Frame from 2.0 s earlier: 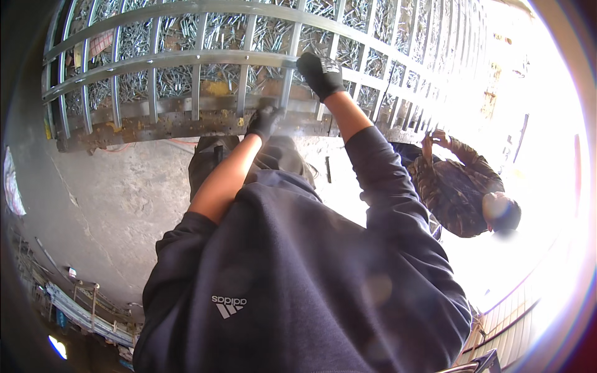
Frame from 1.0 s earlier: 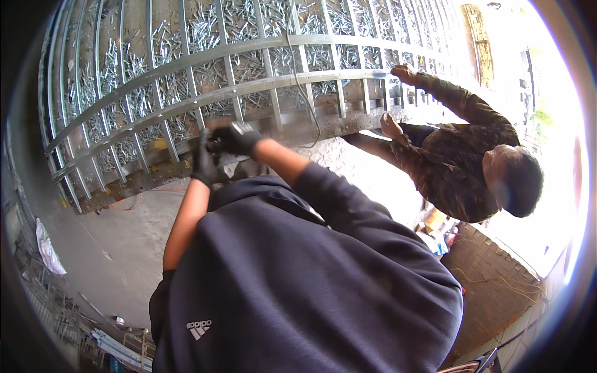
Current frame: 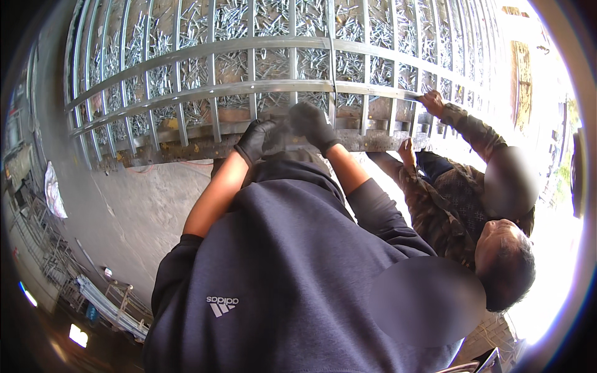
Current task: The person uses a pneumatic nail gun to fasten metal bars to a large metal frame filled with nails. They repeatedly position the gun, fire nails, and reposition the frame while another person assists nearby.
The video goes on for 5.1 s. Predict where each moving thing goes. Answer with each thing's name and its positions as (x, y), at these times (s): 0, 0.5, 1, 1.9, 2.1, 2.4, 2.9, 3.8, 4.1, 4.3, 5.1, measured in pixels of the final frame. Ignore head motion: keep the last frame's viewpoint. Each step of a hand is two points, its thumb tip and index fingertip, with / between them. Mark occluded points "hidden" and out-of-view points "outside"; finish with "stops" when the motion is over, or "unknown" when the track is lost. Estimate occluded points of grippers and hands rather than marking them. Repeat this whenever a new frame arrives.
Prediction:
handful of silver rivets: (270, 132) (270, 128) (267, 120) (256, 133) (264, 133) (275, 140) (254, 125) (250, 73) hidden hidden hidden
left hand: (278, 118)/(284, 119) (278, 115)/(285, 112) (276, 116)/(280, 111) (250, 108)/(273, 117) (262, 109)/(283, 122) (284, 124)/(290, 133) (252, 108)/(263, 111) (244, 52)/(257, 53) (193, 114)/(207, 107) (178, 202)/(180, 201) (144, 240)/(145, 234)
right hand: (291, 115)/(290, 114) (289, 112)/(288, 111) (307, 90)/(302, 87) (285, 87)/(290, 76) (278, 131)/(280, 124) (311, 119)/(312, 119) (338, 91)/(340, 91) (327, 84)/(322, 75) (329, 77)/(342, 66) (354, 73)/(364, 64) (230, 178)/(232, 175)

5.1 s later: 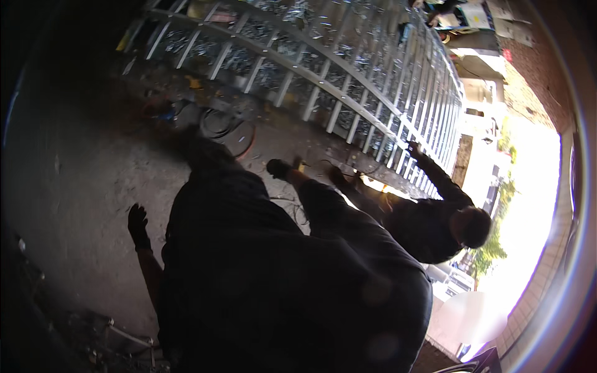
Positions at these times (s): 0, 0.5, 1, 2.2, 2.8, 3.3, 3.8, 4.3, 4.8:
blue pneumatic rivet gun: (168, 115) (168, 115) (168, 115) (146, 190) (165, 112) (180, 97) (190, 81) (235, 106) (228, 76)
orange air hose: (248, 147) (248, 147) (248, 147) (156, 239) (173, 257) (172, 235) (165, 197) (207, 155) (225, 132)
left hand: (136, 211)/(135, 204) (102, 182)/(101, 179) (64, 251)/(68, 251) (113, 195)/(121, 199) (122, 155)/(137, 142) (132, 147)/(147, 124) (125, 84)/(152, 71) (168, 102)/(182, 53) (97, 117)/(98, 115)
right hand: (269, 174)/(271, 171) (167, 132)/(168, 126) (153, 118)/(154, 108) (91, 279)/(88, 265) (193, 268)/(192, 260) (179, 125)/(183, 102) (183, 57)/(183, 51) (215, 39)/(209, 44) (184, 44)/(184, 33)

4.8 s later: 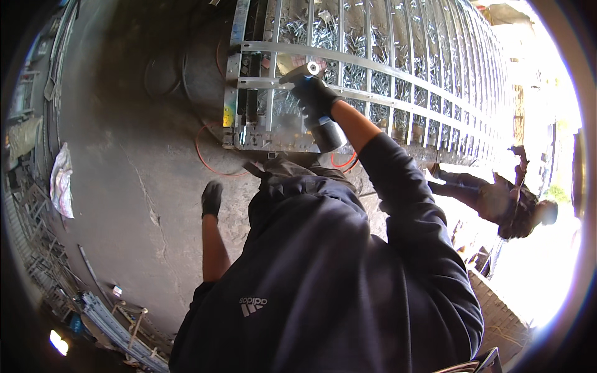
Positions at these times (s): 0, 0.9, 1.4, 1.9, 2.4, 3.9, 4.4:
blue pneumatic rivet gun: (315, 103) (313, 98) (306, 98) (299, 95) (291, 91) (332, 106) (329, 113)
orange air hose: (345, 165) (344, 162) (344, 161) (348, 110) (353, 111) (346, 158) (343, 161)
left hand: (219, 184)/(216, 181) (225, 204)/(228, 202) (226, 206)/(229, 206) (233, 205)/(236, 204) (231, 201)/(234, 200) (229, 194)/(232, 193) (231, 108)/(213, 103)
right hand: (300, 110)/(293, 97) (285, 94)/(280, 86) (276, 86)/(278, 88) (275, 93)/(277, 84) (275, 90)/(275, 84) (313, 95)/(311, 91) (308, 96)/(308, 90)

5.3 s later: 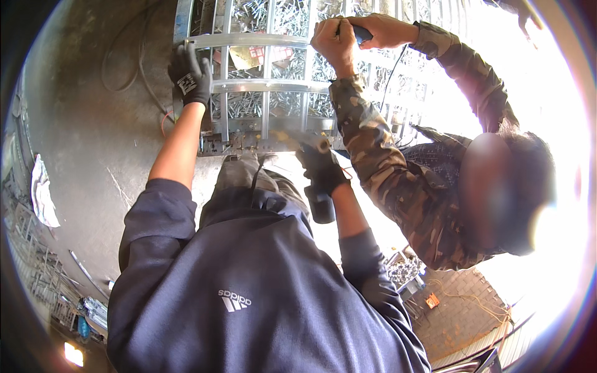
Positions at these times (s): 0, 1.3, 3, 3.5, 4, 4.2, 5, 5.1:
blue pneumatic rivet gun: (319, 175) (328, 126) (272, 242) (283, 261) (282, 234) (286, 219) (275, 221) (280, 220)
orange air hose: hidden hidden (312, 228) (317, 208) (277, 177) (267, 188) (275, 180) (292, 174)
left hand: (204, 59)/(191, 44) (209, 57)/(197, 42) (196, 41)/(182, 27) (215, 45)/(205, 27) (214, 52)/(210, 34) (214, 54)/(210, 34) stops
right hand: (297, 159)/(298, 140) (312, 103)/(311, 95) (265, 236)/(266, 230) (280, 252)/(283, 245) (277, 224)/(273, 218) (300, 223)/(296, 195) (292, 209)/(286, 195) (287, 208)/(288, 196)

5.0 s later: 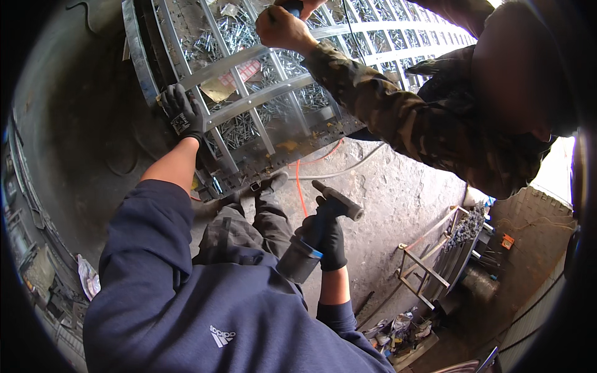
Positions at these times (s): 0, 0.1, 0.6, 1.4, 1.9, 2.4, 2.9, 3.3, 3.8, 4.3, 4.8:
blue pneumatic rivet gun: (317, 230) (321, 227) (349, 174) (354, 108) (351, 103) (347, 106) (354, 110) (362, 153) (350, 163) (352, 167) (378, 177)
orange air hose: (299, 189) (314, 176) hidden hidden hidden hidden hidden hidden hidden (373, 156) (375, 147)
left hand: (193, 99)/(179, 83) (193, 98)/(179, 83) (192, 101)/(179, 83) (190, 101)/(178, 83) (192, 102)/(178, 85) (186, 86)/(180, 76) (230, 42)/(232, 34) (252, 48)/(254, 42) (256, 58)/(259, 45) (257, 52)/(253, 51) (260, 50)/(259, 49)
right hand: (329, 211)/(318, 200) (322, 211)/(320, 199) (341, 157)/(334, 149) (349, 85)/(344, 88) (339, 82)/(335, 87) (332, 90)/(330, 88) (345, 98)/(338, 92) (352, 140)/(348, 139) (339, 154)/(337, 139) (340, 152)/(339, 137) (380, 154)/(368, 152)

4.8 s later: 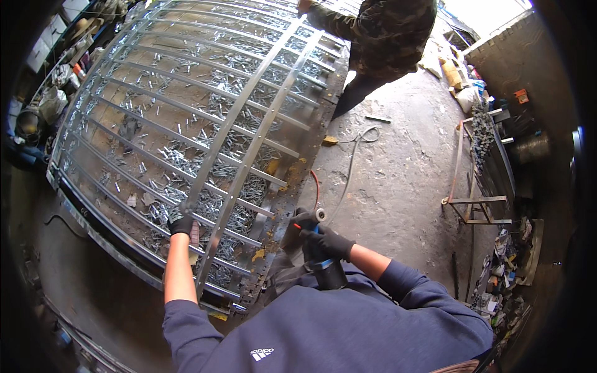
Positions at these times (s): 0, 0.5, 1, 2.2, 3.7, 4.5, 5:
blue pneumatic rivet gun: (320, 247) (332, 183) (308, 173) (307, 199) (229, 223) (207, 204) (216, 197)
orange air hose: (300, 228) (308, 190) (322, 143) (314, 160) hidden (264, 229) (268, 199)
left hand: (188, 209)/(188, 207) (179, 218)/(170, 217) (306, 169)/(303, 166) (308, 193)/(302, 194) (235, 244)/(241, 230) (211, 301)/(212, 292) (184, 257)/(170, 262)
right hand: (305, 233)/(301, 232) (316, 171)/(313, 174) (311, 126)/(300, 124) (304, 61)/(307, 62) (213, 218)/(215, 223) (199, 215)/(193, 209) (217, 213)/(201, 201)

